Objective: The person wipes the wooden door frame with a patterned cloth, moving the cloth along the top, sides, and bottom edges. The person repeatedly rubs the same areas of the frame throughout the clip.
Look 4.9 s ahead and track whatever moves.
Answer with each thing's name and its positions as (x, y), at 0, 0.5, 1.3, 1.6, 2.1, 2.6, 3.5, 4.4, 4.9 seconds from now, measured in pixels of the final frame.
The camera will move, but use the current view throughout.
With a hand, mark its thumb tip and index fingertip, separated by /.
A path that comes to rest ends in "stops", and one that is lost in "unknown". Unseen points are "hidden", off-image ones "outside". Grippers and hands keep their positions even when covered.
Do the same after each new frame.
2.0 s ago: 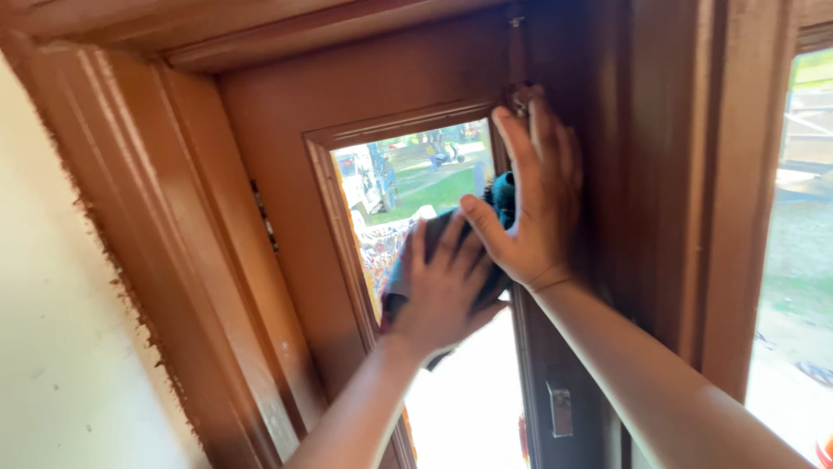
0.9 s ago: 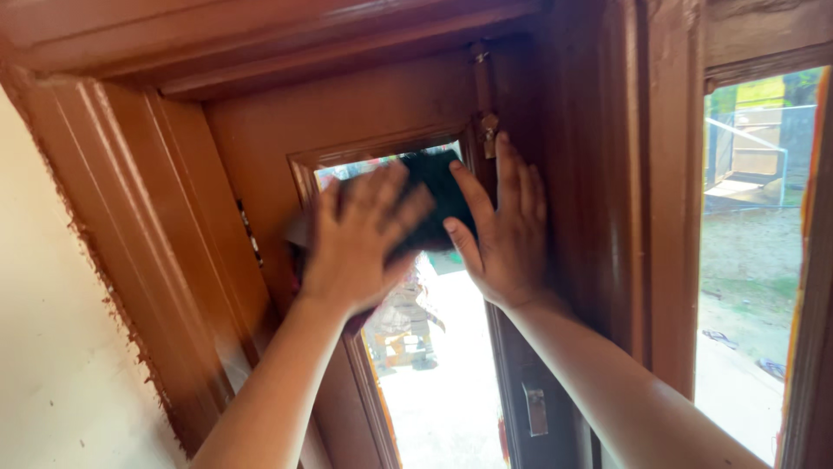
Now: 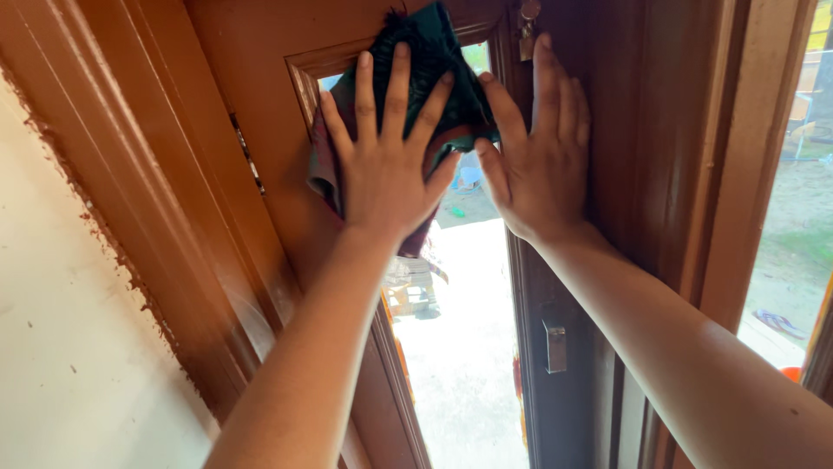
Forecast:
dark green and red patterned cloth: (397, 117) (456, 260) (428, 196) (417, 178) (416, 178) (336, 77) (555, 155) (439, 177) (429, 235)
left hand: (463, 151)/(449, 74) (468, 302)/(503, 259) (482, 231)/(479, 165) (462, 225)/(463, 153) (476, 209)/(460, 150) (405, 86)/(353, 17) (492, 134)/(483, 128) (302, 151)/(256, 77) (294, 157)/(252, 82)
right hand: (477, 139)/(491, 75) (497, 123)/(529, 49) (496, 150)/(499, 63) (488, 70)/outside (458, 112)/(502, 25) (457, 132)/(498, 36) (506, 224)/(538, 108) (378, 210)/(382, 141) (394, 279)/(368, 229)

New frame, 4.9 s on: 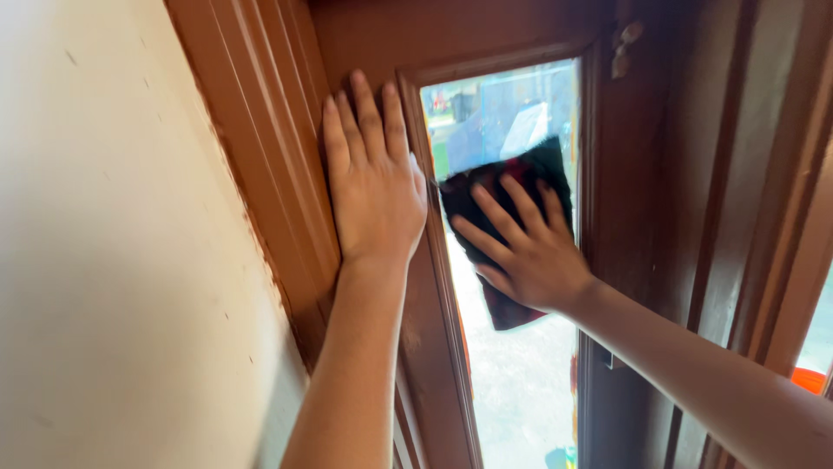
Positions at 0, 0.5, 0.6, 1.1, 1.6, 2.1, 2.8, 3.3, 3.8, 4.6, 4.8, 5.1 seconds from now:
dark green and red patterned cloth: (510, 228) (490, 165) (484, 203) (580, 119) (491, 213) (511, 207) (482, 143) (516, 165) (491, 252) (479, 210) (491, 244) (501, 173)
left hand: (407, 150)/(384, 82) (414, 156)/(389, 90) (412, 160)/(388, 93) (411, 173)/(379, 105) (420, 178)/(383, 124) (418, 183)/(385, 128) (434, 187)/(392, 134) (411, 193)/(386, 143) (419, 199)/(389, 148) (421, 206)/(395, 157) (409, 208)/(386, 161) (404, 209)/(386, 165)
right hand: (474, 268)/(454, 220) (433, 166)/(441, 101) (439, 208)/(440, 142) (536, 104)/(558, 21) (440, 228)/(430, 161) (462, 213)/(482, 142) (434, 154)/(450, 93) (468, 184)/(471, 113) (454, 272)/(443, 219) (439, 227)/(429, 174) (459, 270)/(440, 220) (458, 170)/(469, 108)

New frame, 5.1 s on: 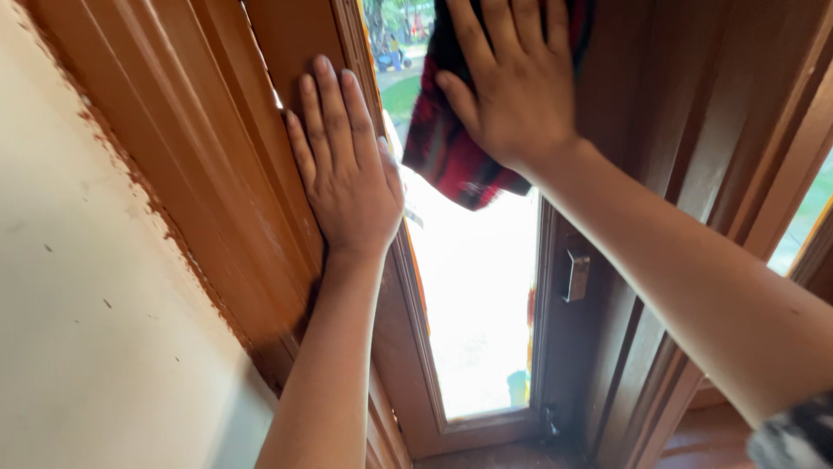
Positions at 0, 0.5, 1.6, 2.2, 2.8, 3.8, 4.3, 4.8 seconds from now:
dark green and red patterned cloth: (492, 85) (498, 184) (488, 191) (487, 163) (492, 181) (466, 213) (437, 84) (539, 11)
left hand: (371, 135)/(342, 73) (376, 136)/(346, 74) (480, 195)/(417, 108) (523, 198)/(442, 119) (530, 173)/(430, 93) (378, 84)/outside (373, 133)/(327, 69) (360, 144)/(325, 66)
right hand: (437, 81)/outside (464, 217)/(444, 159) (445, 229)/(425, 169) (438, 199)/(423, 126) (443, 213)/(432, 140) (433, 241)/(409, 187) (383, 112)/(361, 27) (478, 17)/outside

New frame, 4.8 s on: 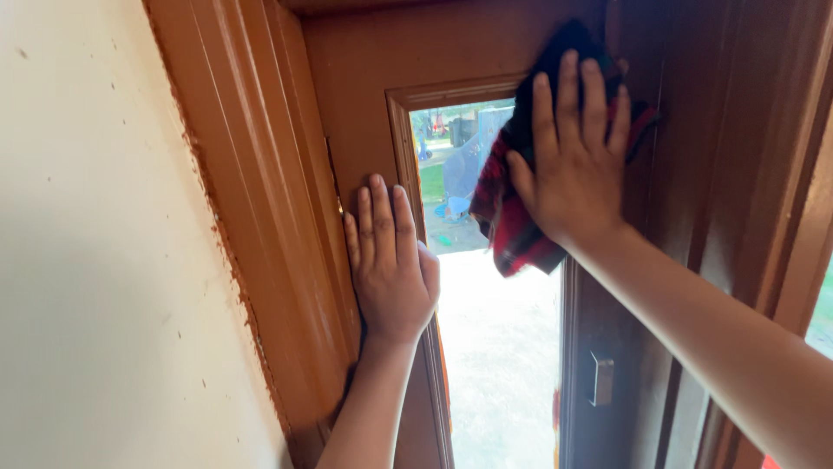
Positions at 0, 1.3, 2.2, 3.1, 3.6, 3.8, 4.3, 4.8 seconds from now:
dark green and red patterned cloth: (557, 154) (613, 136) (473, 162) (515, 306) (542, 228) (503, 154) (533, 196) (483, 74)
left hand: (414, 243)/(393, 186) (402, 231)/(412, 155) (382, 248)/(385, 182) (633, 399)/(613, 330) (600, 258)/(611, 187) (544, 149)/(518, 60) (584, 211)/(589, 140) (542, 76)/outside
right hand: (510, 154)/(544, 76) (546, 159)/(556, 86) (450, 167)/(415, 119) (544, 306)/(496, 251) (635, 129)/(600, 38) (630, 64)/outside (644, 70)/(649, 7) (620, 56)/outside

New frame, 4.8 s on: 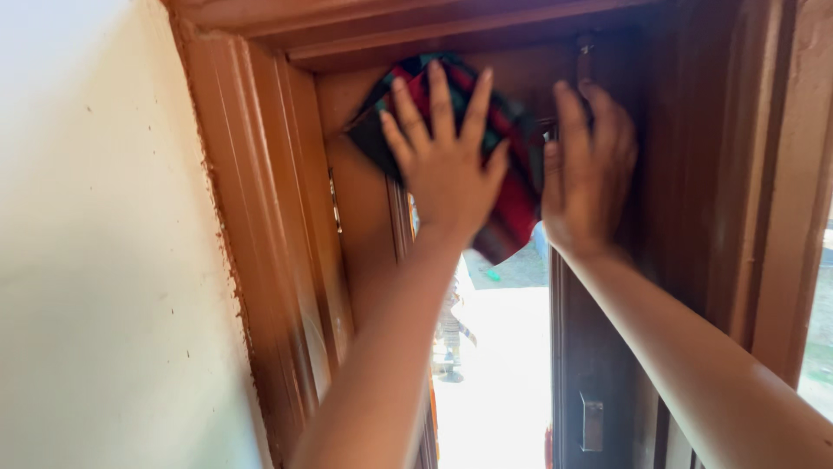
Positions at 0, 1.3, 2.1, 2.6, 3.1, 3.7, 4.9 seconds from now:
dark green and red patterned cloth: (453, 146) (482, 217) (417, 158) (503, 368) (448, 285) (509, 436) outside
left hand: (504, 147)/(483, 77) (532, 225)/(518, 173) (456, 145)/(409, 93) (541, 369)/(522, 324) (500, 291)/(471, 237) (548, 446)/(536, 400) outside/(509, 448)
right hand: (551, 139)/(563, 92) (545, 152)/(555, 93) (547, 178)/(542, 137) (527, 188)/(535, 141) (544, 290)/(548, 245) (505, 296)/(526, 242) (536, 332)/(533, 297)

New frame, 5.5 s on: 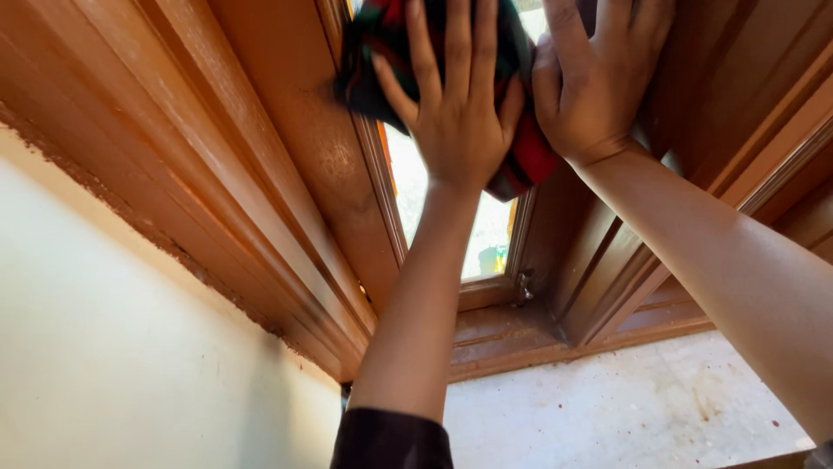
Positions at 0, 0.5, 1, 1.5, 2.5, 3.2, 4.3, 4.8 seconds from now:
dark green and red patterned cloth: (453, 78) (453, 208) (448, 177) (441, 134) outside outside (545, 55) outside
left hand: (515, 71)/(484, 12) (462, 233)/(507, 186) unknown
right hand: (563, 46)/outside (560, 50)/outside (570, 82)/(556, 17) (593, 92)/(563, 19) (570, 110)/(562, 65) (387, 31)/outside (471, 119)/(418, 117) outside

